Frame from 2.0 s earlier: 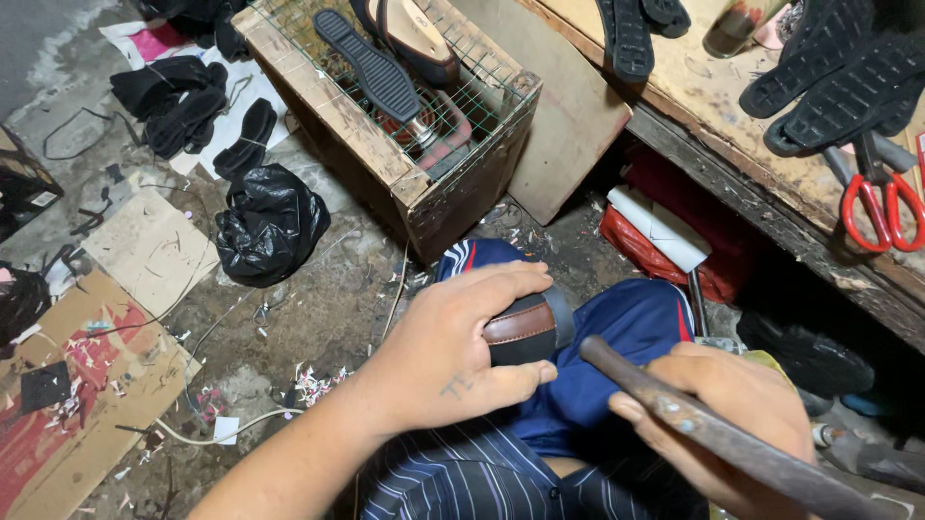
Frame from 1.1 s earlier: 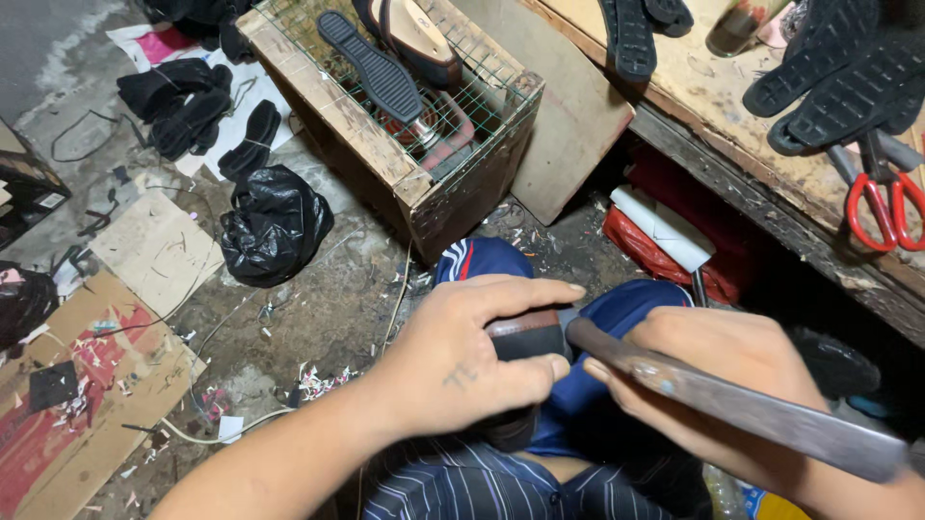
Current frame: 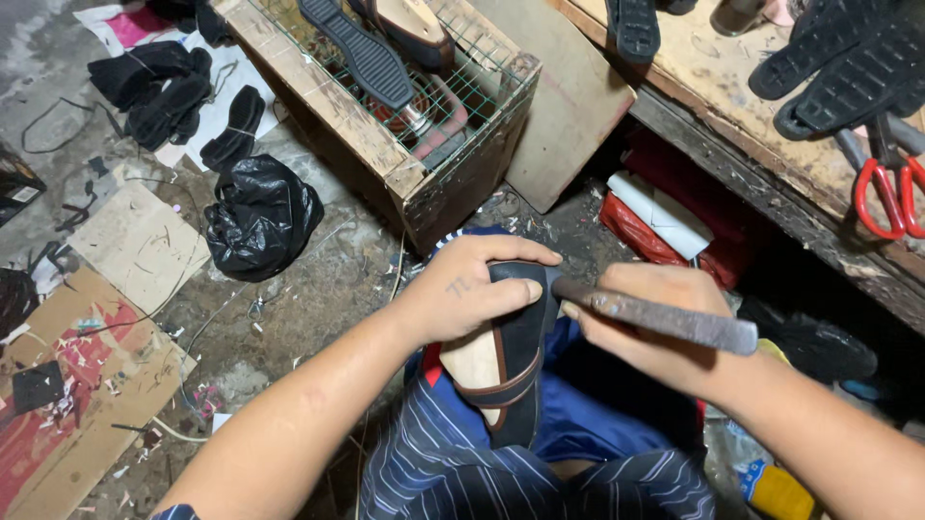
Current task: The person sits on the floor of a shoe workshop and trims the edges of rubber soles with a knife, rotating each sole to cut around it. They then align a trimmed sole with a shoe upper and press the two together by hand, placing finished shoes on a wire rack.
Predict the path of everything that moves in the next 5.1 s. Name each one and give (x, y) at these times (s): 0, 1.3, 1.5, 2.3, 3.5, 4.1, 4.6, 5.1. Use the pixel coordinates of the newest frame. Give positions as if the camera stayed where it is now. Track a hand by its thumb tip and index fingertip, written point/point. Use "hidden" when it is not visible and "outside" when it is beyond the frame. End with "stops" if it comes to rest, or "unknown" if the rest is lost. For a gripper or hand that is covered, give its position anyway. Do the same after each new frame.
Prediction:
black strap shoe with rubber sole, on a wooden last: (506, 354) (535, 330) (531, 333) (565, 327) (561, 317) (564, 309) (568, 302) (532, 295)
cobbler's hammer with wooden handle: (653, 318) (653, 441) (659, 444) (688, 452) (681, 435) (677, 413) (647, 448) (669, 428)
left hand: (529, 294)/(551, 268) (560, 370)/(574, 285) (550, 366)/(555, 288) (546, 304)/(570, 295) (544, 306)/(567, 298) (545, 309)/(570, 302) (549, 310)/(574, 301) (507, 325)/(547, 294)
right hand: (575, 321)/(601, 319) (626, 417)/(631, 384) (624, 421)/(631, 389) (625, 421)/(647, 429) (621, 411)/(648, 422) (617, 404)/(644, 413) (600, 413)/(640, 429) (602, 410)/(624, 430)

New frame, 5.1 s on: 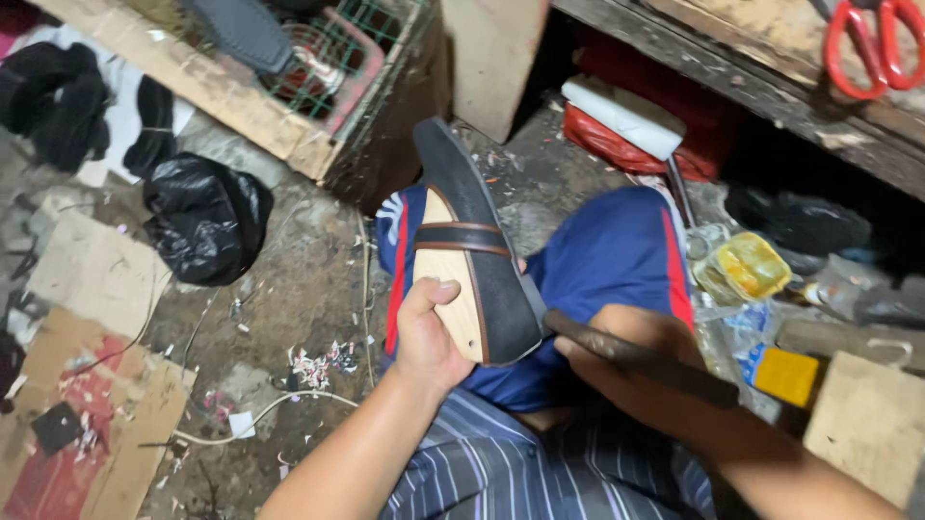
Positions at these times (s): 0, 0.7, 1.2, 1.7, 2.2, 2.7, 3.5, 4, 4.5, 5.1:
black strap shoe with rubber sole, on a wooden last: (473, 248) (442, 253) (445, 252) (448, 304) (435, 298) (428, 293) (408, 272) (412, 269) (410, 271) (417, 275)
cobbler's hammer with wooden handle: (639, 358) (586, 338) (602, 293) (583, 315) (583, 279) (545, 289) (566, 288) (554, 286) (543, 322) (571, 319)
left hand: (450, 289)/(492, 243) (433, 287)/(456, 247) (427, 296)/(461, 239) (389, 226)/(416, 244) (362, 230)/(397, 243) (379, 234)/(375, 235) (373, 211)/(350, 196) (385, 206)/(358, 185) (384, 209)/(359, 195) (402, 218)/(362, 185)
right hand: (567, 354)/(595, 368) (531, 326)/(552, 327) (544, 322)/(543, 288) (535, 326)/(538, 306) (534, 285)/(521, 288) (492, 294)/(511, 286) (548, 298)/(561, 255) (528, 310)/(538, 282) (509, 328)/(506, 290) (526, 330)/(519, 289)

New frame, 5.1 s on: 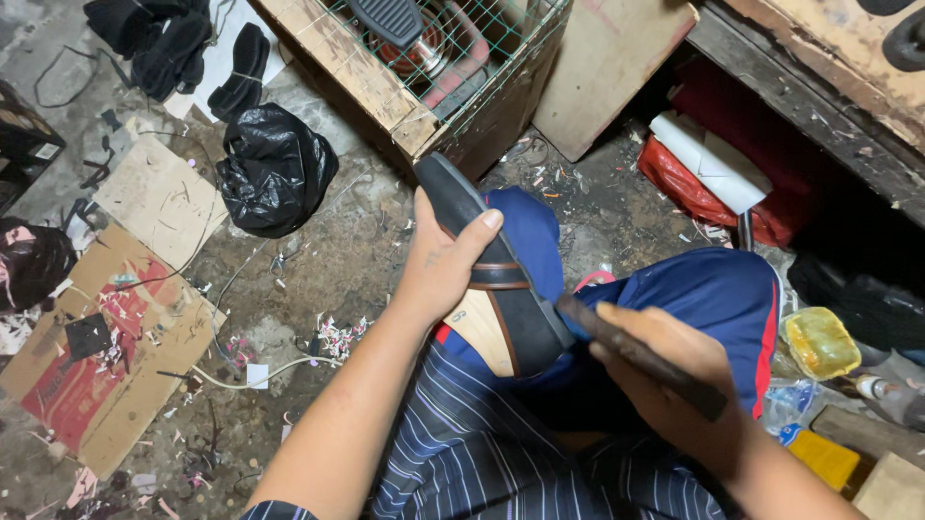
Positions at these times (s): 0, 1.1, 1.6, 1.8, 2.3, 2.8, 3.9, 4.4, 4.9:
black strap shoe with rubber sole, on a wooden last: (491, 274) (489, 285) (488, 274) (497, 275) (568, 292) (719, 278) hidden hidden hidden
cobbler's hammer with wooden handle: (640, 355) (745, 229) (910, 196) outside outside stops
left hand: (495, 216)/(457, 175) (485, 235)/(460, 180) (491, 243)/(454, 179) (504, 245)/(464, 180) (524, 194)/(533, 170) (605, 115)/(647, 86) (549, 223)/(535, 195) (561, 212)/(545, 186) (558, 206)/(543, 185)
right hand: (596, 355)/(599, 314) (712, 220)/(747, 168) unknown

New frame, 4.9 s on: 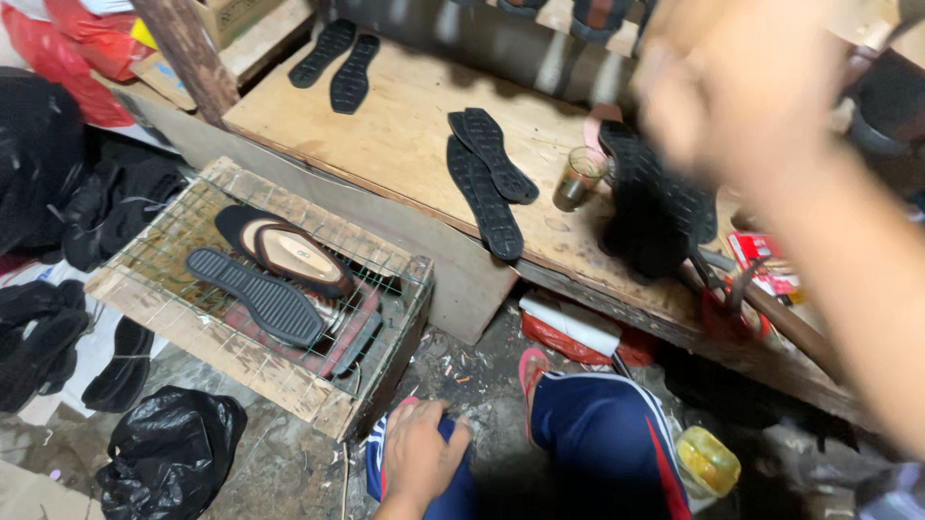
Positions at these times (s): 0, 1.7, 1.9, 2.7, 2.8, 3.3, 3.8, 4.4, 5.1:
black strap shoe upper with pink underside, on a last: hidden hidden hidden (604, 160) (489, 337) (421, 459) (445, 431) (535, 372) (268, 234)
black strap shoe upper with pink underside, on a last: (286, 251) (286, 251) (286, 251) (286, 251) (286, 251) (286, 251) (286, 251) (268, 242) (203, 512)
left hand: (464, 421)/(446, 404) (431, 452)/(412, 422) (451, 429)/(430, 414) (427, 403)/(423, 371) (412, 404)/(430, 362) (440, 475)/(409, 398) (514, 465)/(529, 444) (310, 248)/(244, 258) outside

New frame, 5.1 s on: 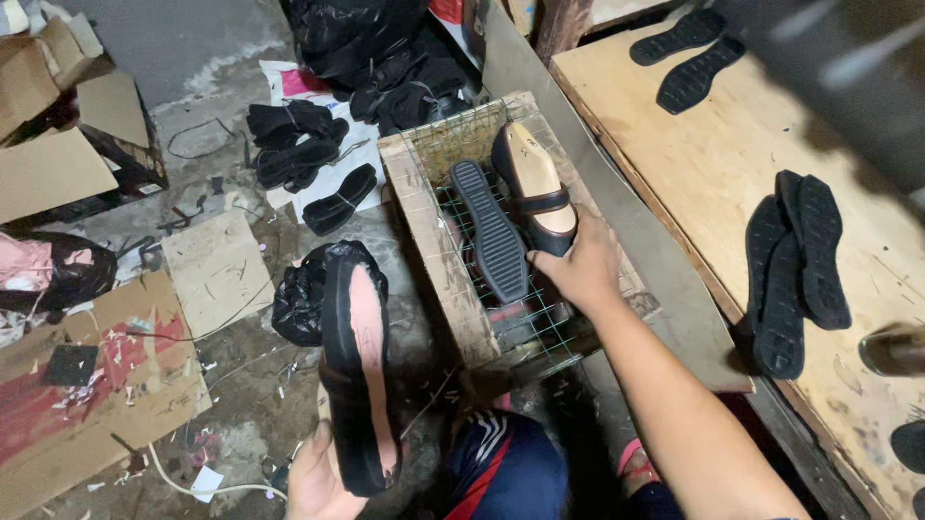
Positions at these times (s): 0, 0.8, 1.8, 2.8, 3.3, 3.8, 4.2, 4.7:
black strap shoe upper with pink underside, on a last: (535, 188) (538, 211) stops
black strap shoe upper with pink underside, on a last: (356, 373) (410, 340) hidden hidden hidden hidden hidden (405, 387)
left hand: (320, 428)/(357, 394) (417, 378)/(410, 342) (475, 298)/(457, 273) (471, 321)/(468, 295) (482, 316)/(478, 299) (485, 317)/(482, 298) (491, 301)/(483, 267) (407, 410)/(413, 388)
right hand: (534, 258)/(572, 208) (542, 291)/(572, 256) (508, 452)/(510, 448) (514, 441)/(520, 448) (516, 439)/(519, 441) (516, 440)/(518, 438) (515, 444)/(515, 445) (461, 499)/(483, 428)

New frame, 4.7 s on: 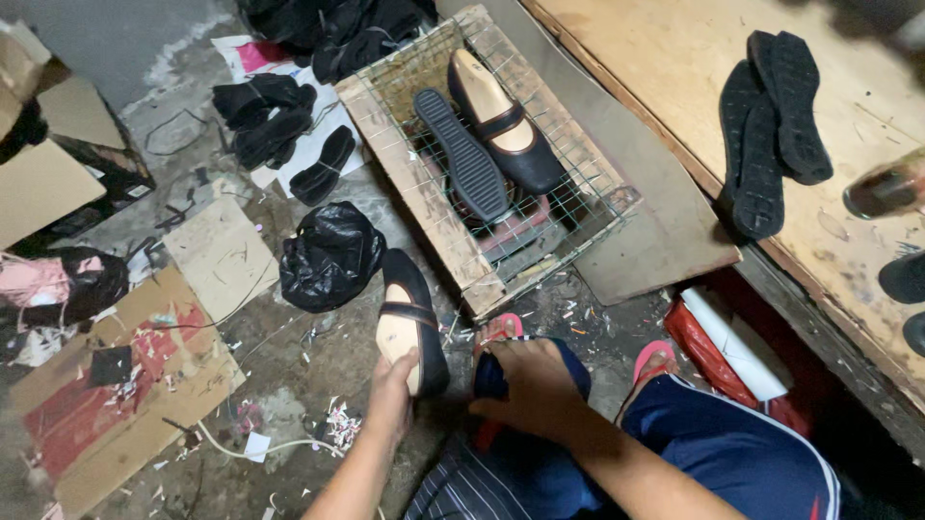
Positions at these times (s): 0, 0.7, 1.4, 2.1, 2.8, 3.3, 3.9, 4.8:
black strap shoe upper with pink underside, on a last: (409, 324) (454, 401) (385, 291) (408, 241) (410, 241) (394, 246) (471, 398) (568, 464)
left hand: (416, 344)/(419, 326) (363, 355)/(390, 347) (324, 298)/(335, 304) (399, 212)/(403, 217) (405, 209)/(425, 203) (363, 232)/(369, 235) (380, 376)/(394, 350) (562, 339)/(554, 311)
right hand: (478, 414)/(490, 349) (540, 473)/(485, 389) (497, 363)/(503, 349) (516, 364)/(514, 352) (516, 361)/(517, 348) (517, 361)/(521, 348) (562, 389)/(541, 362) (695, 390)/(719, 349)

